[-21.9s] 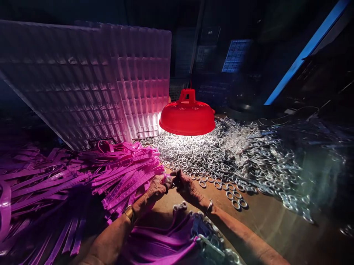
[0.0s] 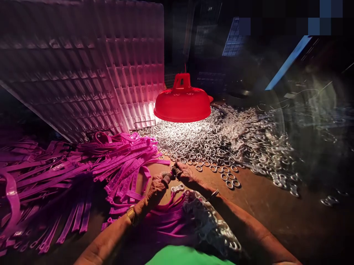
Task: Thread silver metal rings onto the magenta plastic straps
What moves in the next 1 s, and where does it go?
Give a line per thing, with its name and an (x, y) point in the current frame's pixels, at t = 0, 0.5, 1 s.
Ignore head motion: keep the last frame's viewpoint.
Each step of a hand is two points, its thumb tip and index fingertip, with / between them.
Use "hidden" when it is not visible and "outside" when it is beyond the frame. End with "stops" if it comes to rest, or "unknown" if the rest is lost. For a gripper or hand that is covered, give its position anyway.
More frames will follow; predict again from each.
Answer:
silver metal ring: (175, 170) (178, 192) (180, 221)
magenta plastic strap: (164, 177) (145, 179) (129, 223)
left hand: (175, 175)/(172, 181) (175, 192)/(169, 201) (180, 226)/(172, 246)
right hand: (173, 170)/(175, 174) (172, 211)/(170, 203) (173, 239)/(176, 238)

